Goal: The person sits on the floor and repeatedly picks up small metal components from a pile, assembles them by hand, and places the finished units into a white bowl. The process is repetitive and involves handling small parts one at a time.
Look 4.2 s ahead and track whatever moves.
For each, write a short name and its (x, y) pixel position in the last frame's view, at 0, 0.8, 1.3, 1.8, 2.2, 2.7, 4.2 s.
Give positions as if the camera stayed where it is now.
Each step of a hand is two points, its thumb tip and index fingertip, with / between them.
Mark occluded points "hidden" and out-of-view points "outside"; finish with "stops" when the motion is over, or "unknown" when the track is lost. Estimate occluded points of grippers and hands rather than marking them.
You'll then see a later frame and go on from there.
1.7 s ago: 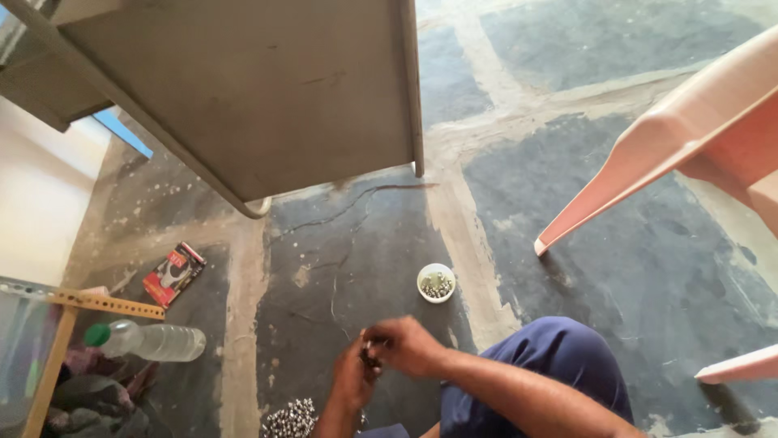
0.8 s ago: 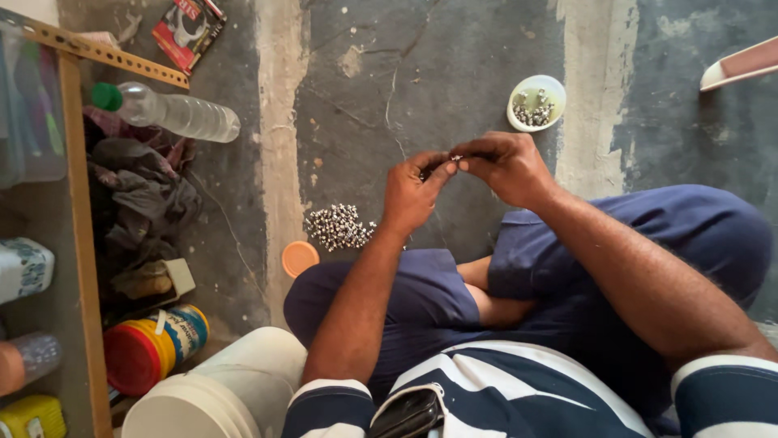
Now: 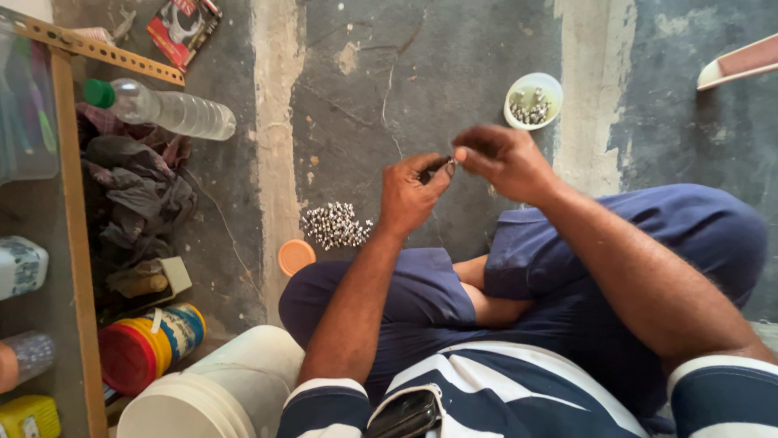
right hand: (461, 161)/(458, 152) (455, 160)/(453, 145) (464, 162)/(460, 148) (464, 164)/(461, 155) (465, 155)/(461, 149) (487, 163)/(488, 154) (467, 170)/(461, 152)

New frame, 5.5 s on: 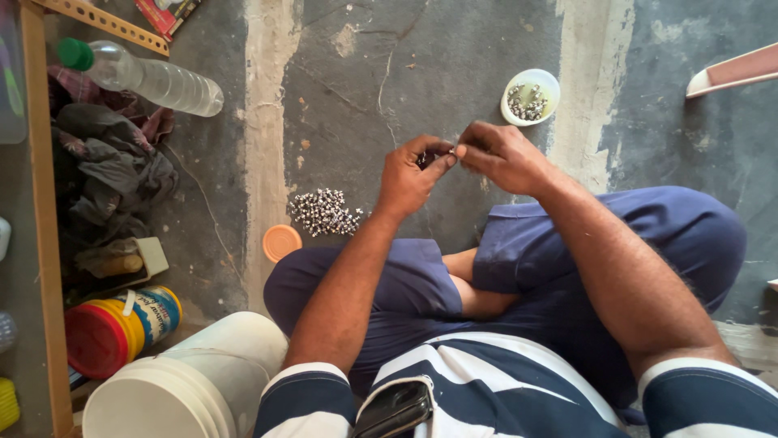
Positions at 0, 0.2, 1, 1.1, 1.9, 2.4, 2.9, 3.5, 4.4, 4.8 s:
left hand: (454, 155)/(450, 150) (455, 157)/(451, 150) (434, 142)/(446, 142) (436, 140)/(453, 143) (450, 150)/(453, 141) (451, 148)/(447, 133) stops
right hand: (459, 147)/(466, 153) (458, 147)/(460, 151) (514, 91)/(518, 87) (484, 121)/(485, 111) (455, 151)/(454, 137) (449, 149)/(456, 139) (459, 147)/(457, 135) (459, 147)/(457, 137) (458, 149)/(458, 134) (453, 150)/(455, 137)

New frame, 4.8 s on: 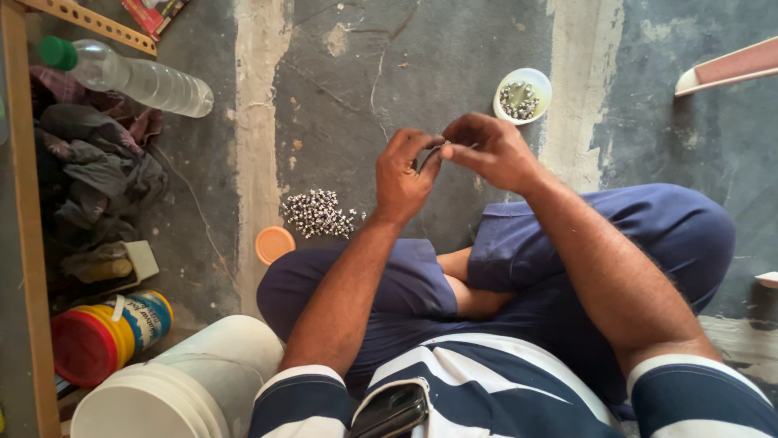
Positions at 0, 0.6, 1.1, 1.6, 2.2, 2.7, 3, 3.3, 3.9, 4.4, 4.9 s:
small silver metal component: hidden (421, 160) (432, 153) (446, 144) (444, 143) (445, 145) (445, 146) (445, 144) (447, 144) (444, 146) hidden
thin metal pin tool: hidden (516, 108) hidden hidden hidden hidden hidden hidden (465, 136) (506, 113) (538, 94)
left hand: (442, 150)/(441, 138) (398, 129)/(426, 135) (409, 128)/(440, 128) (440, 154)/(440, 136) (442, 155)/(440, 145) (444, 155)/(440, 145) (443, 154)/(439, 144) (442, 156)/(439, 145) (443, 155)/(439, 145) (444, 158)/(440, 146) (381, 189)/(383, 182)
right hand: (445, 152)/(447, 139) (494, 107)/(503, 97) (440, 168)/(432, 158) (452, 149)/(451, 139) (452, 146)/(450, 135) (454, 149)/(450, 139) (452, 145)/(449, 134) (451, 147)/(448, 134) (455, 146)/(448, 132) (455, 146)/(453, 139) (526, 99)/(534, 92)

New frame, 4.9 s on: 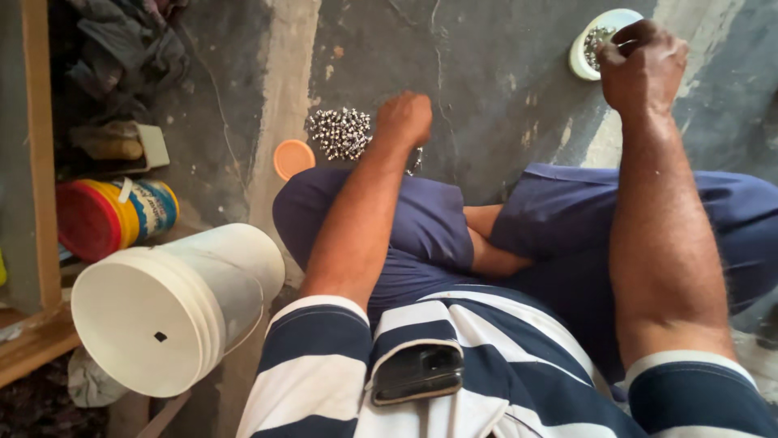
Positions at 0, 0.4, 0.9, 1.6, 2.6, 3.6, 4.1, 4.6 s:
thin metal pin tool: (625, 44) (596, 46) hidden hidden hidden (576, 32) hidden hidden
left hand: (417, 125)/(419, 117) (421, 114)/(423, 114) (511, 89)/(494, 81) (512, 76)/(505, 68) (497, 86)/(489, 56) (416, 138)/(419, 131) (440, 114)/(441, 107) (513, 74)/(513, 59)
right hand: (609, 48)/(621, 40) (583, 28)/(590, 25) (504, 80)/(499, 81) (519, 74)/(513, 66) (537, 68)/(538, 68) (562, 35)/(580, 24) (525, 74)/(539, 57) (520, 71)/(519, 64)

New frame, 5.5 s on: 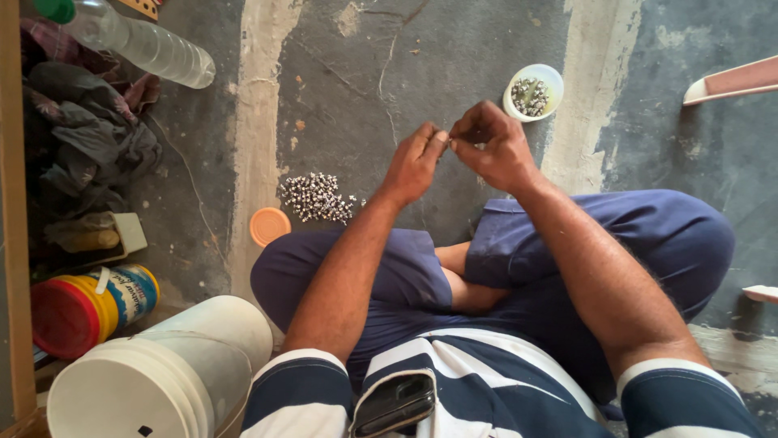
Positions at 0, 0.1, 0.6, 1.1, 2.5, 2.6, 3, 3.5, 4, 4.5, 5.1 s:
thin metal pin tool: hidden hidden hidden hidden hidden hidden (542, 87) (523, 98) (485, 111) hidden hidden
left hand: (443, 132)/(441, 144) (443, 129)/(441, 150) (442, 130)/(447, 149) (444, 126)/(443, 156) (448, 132)/(450, 141) (446, 130)/(452, 140) (390, 114)/(375, 115) (360, 196)/(361, 186) (381, 158)/(385, 146) (453, 129)/(452, 117) (459, 135)/(451, 127)
right hand: (455, 142)/(465, 130) (455, 144)/(463, 132) (455, 145)/(463, 132) (453, 146)/(461, 133) (458, 141)/(466, 125) (464, 138)/(471, 123) (527, 95)/(538, 83) (505, 104)/(519, 95) (476, 116)/(486, 99) (468, 127)/(460, 118) (470, 122)/(470, 110)

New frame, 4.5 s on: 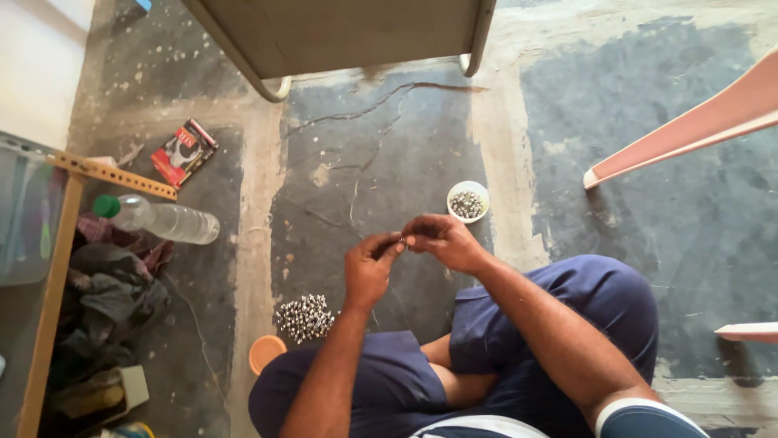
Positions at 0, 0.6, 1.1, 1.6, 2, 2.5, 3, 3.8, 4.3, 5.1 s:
left hand: (401, 244)/(399, 235) (407, 247)/(401, 243) (407, 247)/(403, 233) (407, 246)/(402, 240) (406, 247)/(401, 240) (405, 248)/(395, 237) (404, 247)/(396, 238) (329, 273)/(330, 274) (345, 308)/(349, 302) (405, 244)/(402, 234)
right hand: (411, 240)/(405, 235) (415, 237)/(414, 229) (414, 235)/(414, 227) (413, 242)/(408, 235) (413, 242)/(409, 236) (412, 244)/(409, 236) (412, 246)/(409, 237) (465, 209)/(463, 203) (441, 219)/(447, 208) (420, 230)/(416, 226)

